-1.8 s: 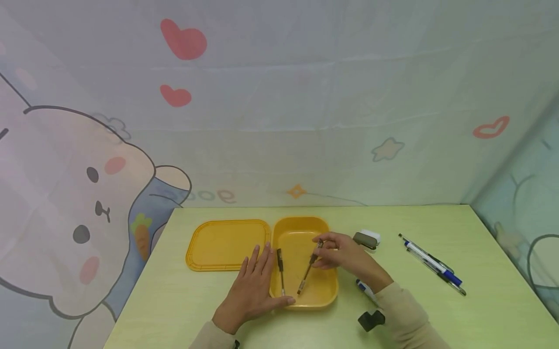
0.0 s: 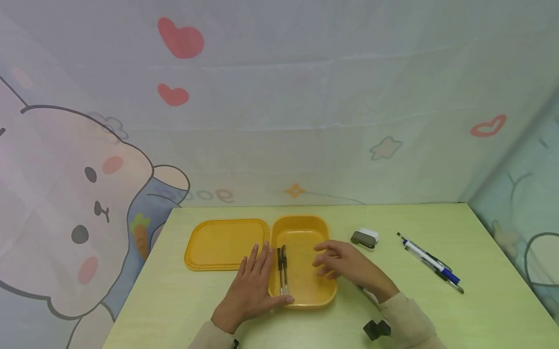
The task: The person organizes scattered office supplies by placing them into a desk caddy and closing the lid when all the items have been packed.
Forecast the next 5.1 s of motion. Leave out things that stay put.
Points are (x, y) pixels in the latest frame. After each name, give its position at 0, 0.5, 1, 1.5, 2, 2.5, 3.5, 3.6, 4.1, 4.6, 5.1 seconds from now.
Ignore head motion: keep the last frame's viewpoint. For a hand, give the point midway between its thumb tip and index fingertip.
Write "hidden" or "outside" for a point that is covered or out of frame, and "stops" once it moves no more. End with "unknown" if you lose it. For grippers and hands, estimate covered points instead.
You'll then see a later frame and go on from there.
right hand: (311, 248) (321, 246) (333, 246) (346, 247) (355, 249) (365, 253) (379, 255) (381, 254) (394, 254) (407, 258) (424, 263)

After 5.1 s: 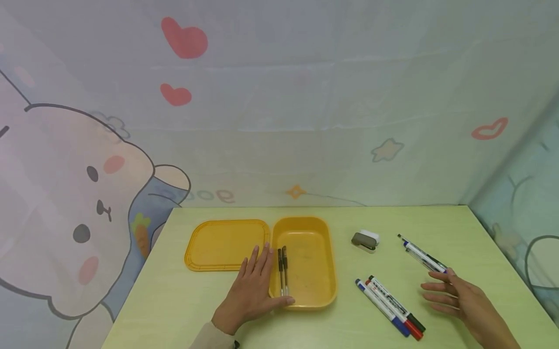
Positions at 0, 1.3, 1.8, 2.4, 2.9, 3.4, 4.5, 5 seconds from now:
black gel pen with clear barrel: (434, 270) (431, 271) (427, 281) (423, 283) (419, 282) (417, 277) (417, 268) (410, 267)
right hand: (425, 265) (434, 270) (437, 276) (430, 283) (425, 286) (426, 280) (424, 270) (419, 262)

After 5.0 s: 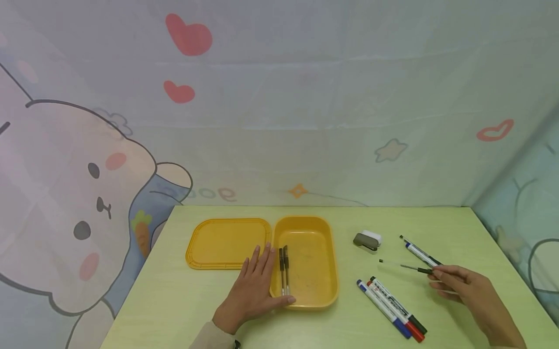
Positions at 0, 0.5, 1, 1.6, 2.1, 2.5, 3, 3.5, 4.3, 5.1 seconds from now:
black gel pen with clear barrel: (412, 269) (405, 257) (395, 253) (380, 247) (371, 250) (363, 251) (347, 252) (336, 255) (325, 261) (313, 270)
right hand: (421, 263) (415, 255) (405, 248) (390, 242) (379, 236) (368, 234) (353, 233) (341, 234) (323, 237) (307, 242)

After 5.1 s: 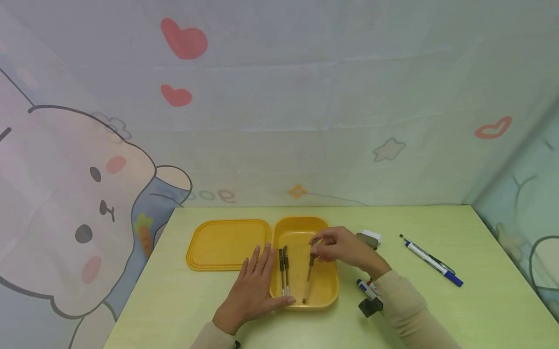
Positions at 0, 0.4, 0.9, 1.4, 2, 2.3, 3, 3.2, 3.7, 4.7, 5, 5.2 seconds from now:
right hand: (306, 242) (301, 247) (297, 250) (298, 249) (305, 251) (314, 248) (344, 244) (352, 245) (368, 249) (397, 249) (407, 247) (413, 247)

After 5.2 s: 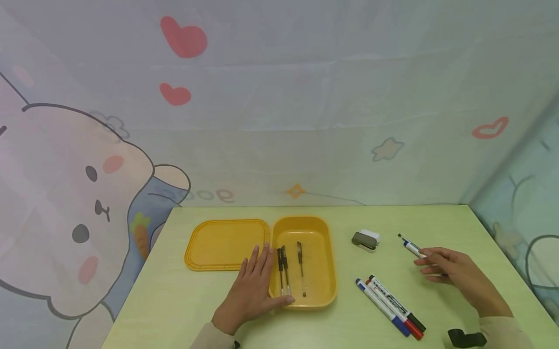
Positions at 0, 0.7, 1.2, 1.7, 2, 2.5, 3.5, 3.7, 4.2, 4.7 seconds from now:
black gel pen with clear barrel: (418, 247) (418, 247) (418, 247) (424, 251) (426, 251) (426, 250) (427, 244) (428, 244) (430, 242) (425, 237)
right hand: (411, 246) (427, 246) (429, 248) (430, 247) (432, 248) (437, 253) (438, 252) (437, 249) (440, 238) (440, 229)

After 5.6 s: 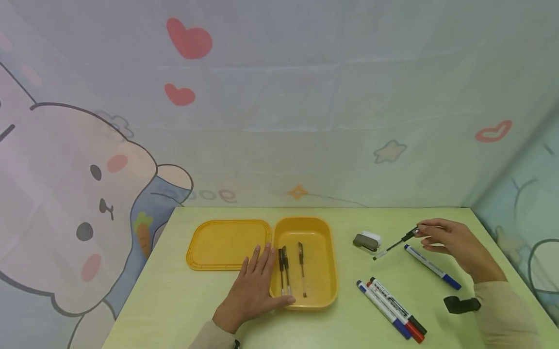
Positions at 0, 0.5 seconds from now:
black gel pen with clear barrel: (398, 242) (379, 242)
right hand: (408, 223) (389, 219)

